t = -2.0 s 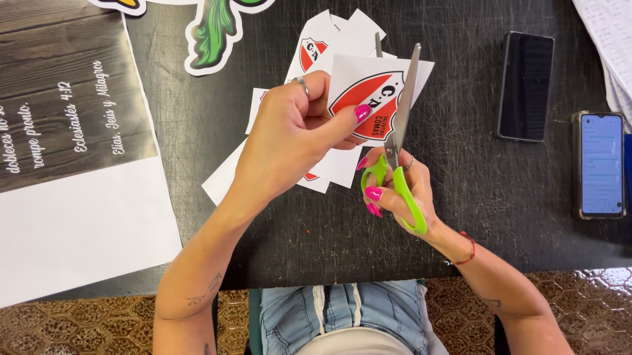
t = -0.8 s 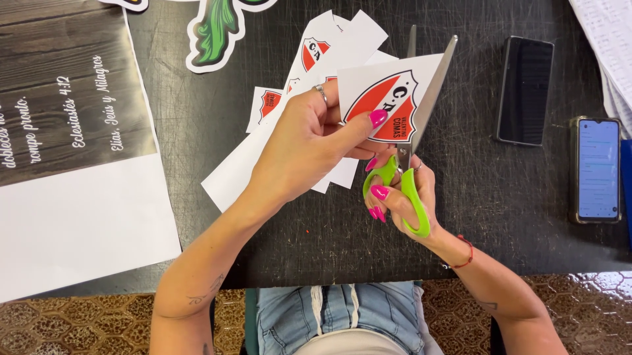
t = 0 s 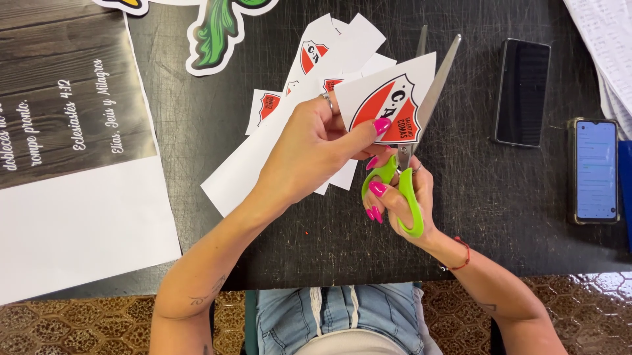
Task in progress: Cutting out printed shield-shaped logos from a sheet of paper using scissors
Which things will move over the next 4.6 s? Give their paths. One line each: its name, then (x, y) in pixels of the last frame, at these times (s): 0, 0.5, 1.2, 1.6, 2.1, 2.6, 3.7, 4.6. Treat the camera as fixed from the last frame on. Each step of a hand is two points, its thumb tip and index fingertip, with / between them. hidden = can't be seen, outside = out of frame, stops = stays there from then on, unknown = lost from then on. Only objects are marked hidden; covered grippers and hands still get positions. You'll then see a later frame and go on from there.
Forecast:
green-handled scissors: (404, 157) (406, 156) (386, 156) (385, 164) (381, 169) (378, 172) (381, 169) (398, 165)
red shield logo paper with name text: (389, 108) (395, 109) (355, 95) (356, 133) (350, 138) (347, 141) (356, 139) (375, 133)
left hand: (381, 125)/(393, 112) (391, 128)/(398, 116) (349, 115)/(356, 113) (342, 149)/(354, 146) (335, 152)/(332, 156) (329, 154)/(340, 158) (347, 135)/(334, 159) (367, 128)/(383, 130)
right hand: (374, 181)/(378, 167) (375, 178)/(379, 162) (360, 195)/(360, 167) (363, 198)/(362, 164) (359, 203)/(357, 166) (358, 205)/(354, 163) (360, 202)/(357, 169) (367, 195)/(368, 179)

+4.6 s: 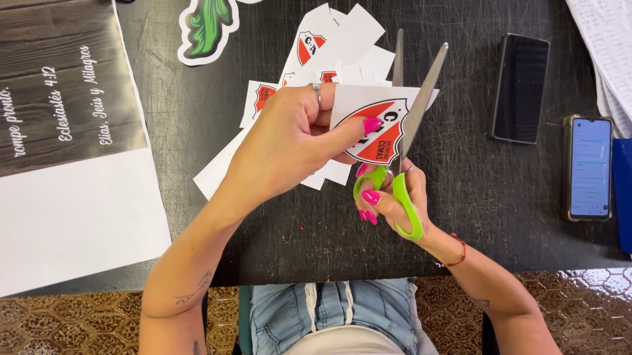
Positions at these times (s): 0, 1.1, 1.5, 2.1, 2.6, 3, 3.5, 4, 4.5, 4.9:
green-handled scissors: (397, 161) (406, 164) (406, 166) (399, 159) (373, 165) (373, 163) (370, 165) (369, 165) (371, 165) (376, 164)
red shield logo paper with name text: (375, 128) (395, 126) (402, 127) (395, 123) (336, 141) (333, 146) (329, 148) (327, 148) (331, 150) (339, 148)
left hand: (368, 122)/(383, 125) (388, 136)/(384, 161) (393, 141)/(380, 171) (390, 133)/(395, 145) (329, 138)/(307, 153) (326, 145)/(290, 143) (323, 142)/(288, 148) (325, 144)/(288, 150) (325, 148)/(283, 149) (332, 148)/(290, 148)
right hand: (365, 192)/(366, 176) (369, 183)/(368, 177) (372, 181)/(371, 171) (368, 174)/(370, 159) (353, 202)/(356, 169) (353, 201)/(354, 172) (353, 203)/(351, 180) (351, 201)/(350, 183) (352, 202)/(352, 177) (353, 198)/(350, 168)

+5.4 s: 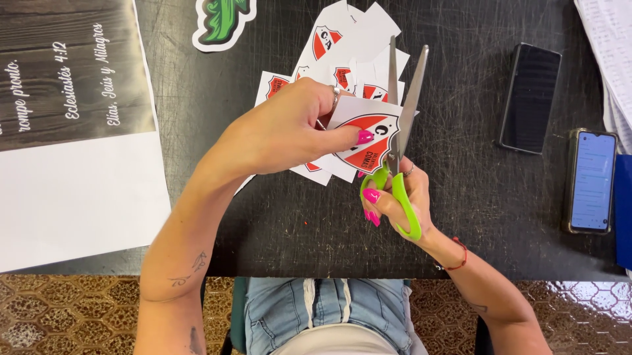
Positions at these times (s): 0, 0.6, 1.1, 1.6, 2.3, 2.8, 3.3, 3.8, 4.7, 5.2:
green-handled scissors: (394, 161) (401, 160) (444, 128) (474, 119) (400, 141) (403, 142) (400, 142) (399, 145) (396, 149) (394, 151)
red shield logo paper with name text: (366, 138) (381, 132) (365, 115) (398, 113) (383, 77) (388, 80) (384, 80) (380, 81) (372, 82) (367, 83)
left hand: (361, 138)/(318, 137) (378, 130)/(377, 147) (343, 115)/(369, 118) (417, 128)/(406, 113) (392, 86)/(392, 83) (398, 90)/(394, 91) (396, 90)/(397, 88) (395, 90)/(389, 93) (388, 95)/(388, 91) (377, 97)/(382, 100)
right hand: (366, 192)/(366, 162) (370, 180)/(374, 161) (407, 144)/(412, 127) (419, 128)/(447, 115) (373, 177)/(375, 150) (379, 175)/(378, 151) (378, 177)/(376, 154) (376, 175)/(376, 158) (372, 176)/(375, 165) (371, 178)/(375, 169)

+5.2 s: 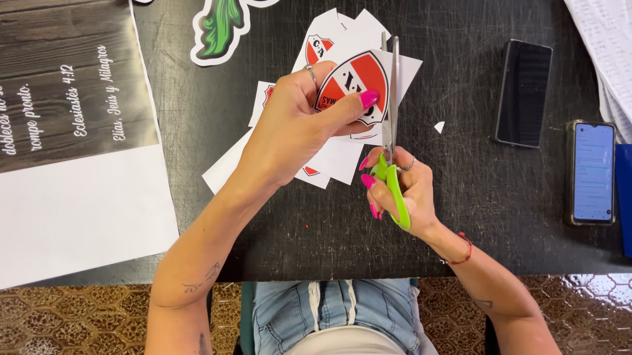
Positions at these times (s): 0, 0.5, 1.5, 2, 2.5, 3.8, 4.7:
green-handled scissors: (388, 152) (389, 152) (399, 156) (395, 156) (391, 158) (381, 162) (373, 164)
red shield logo paper with name text: (354, 89) (359, 90) (371, 120) (364, 120) (358, 122) (342, 125) (329, 129)
left hand: (364, 101)/(369, 104) (373, 103)/(363, 109) (381, 132)/(372, 137) (372, 133)/(354, 140) (364, 135)/(342, 144) (339, 141)/(321, 151) (326, 146)/(310, 147)
right hand: (367, 179)/(371, 170) (363, 178)/(365, 167) (372, 184)/(377, 152) (369, 185)/(369, 162) (364, 185)/(369, 169) (359, 190)/(360, 181) (357, 192)/(356, 184)

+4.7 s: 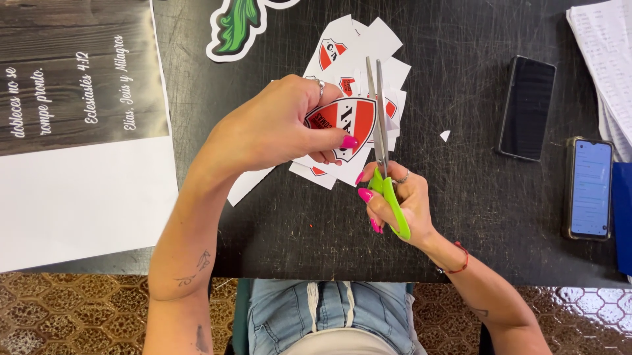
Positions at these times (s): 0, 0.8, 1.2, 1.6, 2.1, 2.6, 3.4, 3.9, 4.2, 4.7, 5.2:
green-handled scissors: (382, 165) (372, 164) (359, 162) (386, 157) (417, 148) (440, 103) (427, 50) (436, 57) (451, 53) (453, 89) (433, 138)
red shield logo paper with name text: (346, 125) (358, 123) (454, 119) (465, 120) stops
red shield logo on white paper square: (389, 107) (389, 107) (389, 107) (389, 107) (383, 105) (379, 108) (376, 111) (375, 111) (383, 73) (388, 31) (431, 55)
left hand: (342, 141)/(326, 141) (362, 139)/(363, 112) (473, 99)/(464, 78) (347, 10)/(342, 7) (380, 120)/(371, 87) (368, 127)/(366, 66) (372, 122)/(365, 67) (375, 128)/(362, 91) (383, 79)/(376, 84) (373, 39)/(371, 39) (417, 62)/(415, 56)
right hand: (365, 191)/(364, 184) (376, 179)/(346, 186) (365, 185)/(341, 191) (381, 177)/(364, 170) (393, 173)/(402, 151) (417, 126)/(438, 100) (412, 91)/(430, 56) (412, 83)/(430, 58) (411, 71)/(446, 48) (457, 98)/(422, 97) (404, 169)/(404, 133)

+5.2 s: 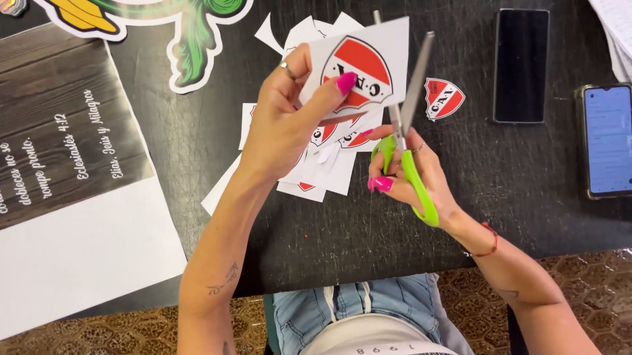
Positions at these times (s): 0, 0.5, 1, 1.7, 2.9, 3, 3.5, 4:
red shield logo on white paper square: (357, 76) (359, 78) (359, 80) (365, 80) (361, 84) (361, 84) (365, 97) (361, 98)
left hand: (347, 83)/(346, 74) (352, 88)/(351, 71) (353, 88)/(356, 68) (356, 88)/(358, 70) (353, 92)/(359, 77) (352, 93)/(358, 74) (357, 105)/(366, 86) (353, 105)/(361, 94)
right hand: (375, 179)/(372, 139) (375, 176)/(370, 144) (377, 173)/(377, 148) (378, 178)/(377, 146) (377, 178)/(378, 159) (377, 178)/(377, 159) (379, 181)/(377, 158) (377, 181)/(377, 164)

